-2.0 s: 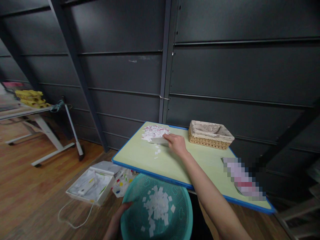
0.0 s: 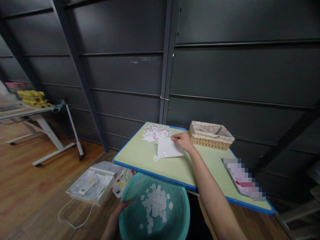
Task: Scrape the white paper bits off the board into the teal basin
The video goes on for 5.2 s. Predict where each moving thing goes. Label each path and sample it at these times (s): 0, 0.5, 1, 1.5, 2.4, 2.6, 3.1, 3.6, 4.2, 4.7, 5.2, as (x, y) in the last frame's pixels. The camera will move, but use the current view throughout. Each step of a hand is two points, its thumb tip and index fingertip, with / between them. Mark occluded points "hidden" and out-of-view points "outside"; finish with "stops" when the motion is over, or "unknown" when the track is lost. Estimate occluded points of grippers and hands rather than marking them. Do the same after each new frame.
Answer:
white plastic scraper: (169, 148) (163, 147) (158, 165) (163, 159) (163, 146) (162, 145) (161, 151) (160, 164) (168, 148) (164, 156) (167, 172)
left hand: (134, 201)/(134, 200) (132, 201)/(131, 196) (132, 199)/(133, 195) (132, 200)/(130, 192) (134, 199)/(134, 195) (134, 199)/(134, 197) (132, 199)/(131, 194) (132, 198)/(131, 191) (133, 198)/(133, 195) (132, 198)/(134, 193) (134, 198)/(133, 193)
right hand: (173, 139)/(171, 143) (170, 143)/(168, 141) (169, 170)/(162, 168) (173, 159)/(168, 156) (170, 147)/(167, 143) (167, 147)/(165, 145) (170, 155)/(165, 152) (171, 168)/(165, 167) (175, 150)/(172, 149) (173, 159)/(168, 158) (179, 175)/(172, 172)

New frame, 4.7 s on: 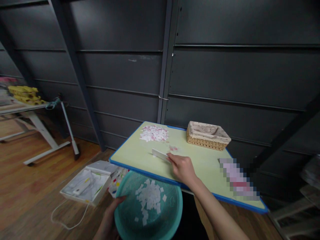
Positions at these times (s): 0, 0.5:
white plastic scraper: (162, 156) (164, 172)
right hand: (171, 159)/(166, 158) (176, 175)/(170, 172)

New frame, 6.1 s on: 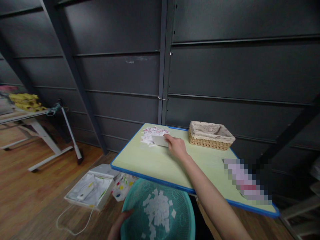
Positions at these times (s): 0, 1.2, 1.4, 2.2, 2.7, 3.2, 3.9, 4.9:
white plastic scraper: (160, 141) (160, 143) (161, 141) (158, 145) (162, 145) (162, 150) (159, 158) (164, 141)
teal plastic basin: (158, 213) (158, 212) (158, 212) (153, 211) (148, 210) stops
left hand: (133, 210)/(134, 209) (132, 210)/(131, 209) (133, 209)/(132, 208) (131, 208)/(128, 204) (128, 207)/(131, 203) (126, 207)/(128, 204) (128, 206)/(128, 208) (128, 208)/(128, 209)
right hand: (167, 140)/(164, 136) (166, 141)/(164, 137) (167, 140)/(165, 136) (166, 143)/(163, 140) (169, 140)/(166, 137) (168, 143)/(165, 140) (163, 149)/(161, 146) (170, 138)/(168, 134)

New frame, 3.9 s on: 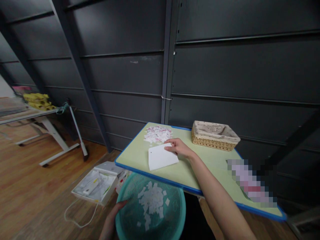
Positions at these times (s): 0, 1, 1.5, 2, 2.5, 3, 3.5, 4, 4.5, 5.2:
white plastic scraper: (162, 157) (167, 140) (168, 142) (167, 140) (166, 144) (165, 148) (159, 161) (167, 140) (162, 140) (160, 144)
right hand: (165, 147)/(164, 145) (173, 137)/(171, 134) (174, 138)/(172, 134) (173, 138)/(171, 134) (172, 139)/(169, 136) (170, 141)/(167, 138) (162, 150)/(160, 148) (173, 138)/(170, 134) (169, 140)/(166, 136) (167, 141)/(164, 137)

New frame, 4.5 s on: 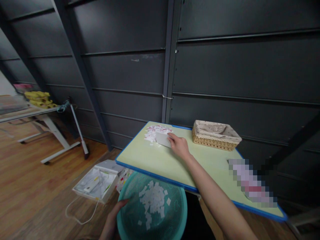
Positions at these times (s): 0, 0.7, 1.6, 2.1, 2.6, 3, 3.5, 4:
white plastic scraper: (163, 139) (161, 143) (162, 161) (169, 137) (167, 145) (164, 159) (174, 132) (165, 137)
right hand: (170, 139)/(167, 135) (168, 140)/(164, 136) (165, 151)/(162, 150) (176, 135)/(174, 131) (173, 139)/(170, 136) (168, 151)/(165, 149) (180, 131)/(181, 132) (171, 136)/(171, 135)

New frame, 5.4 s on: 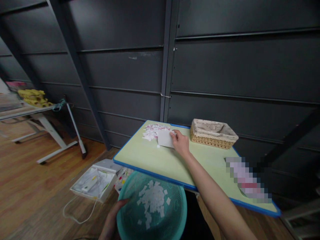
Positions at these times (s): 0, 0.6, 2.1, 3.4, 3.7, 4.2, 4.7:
white plastic scraper: (166, 139) (166, 138) (165, 141) (165, 145) (164, 150) (163, 158) (171, 138)
right hand: (172, 133)/(172, 131) (171, 134)/(171, 131) (172, 133)/(170, 133) (170, 136)/(169, 138) (167, 139)/(169, 142) (163, 147)/(165, 150) (178, 131)/(178, 131)

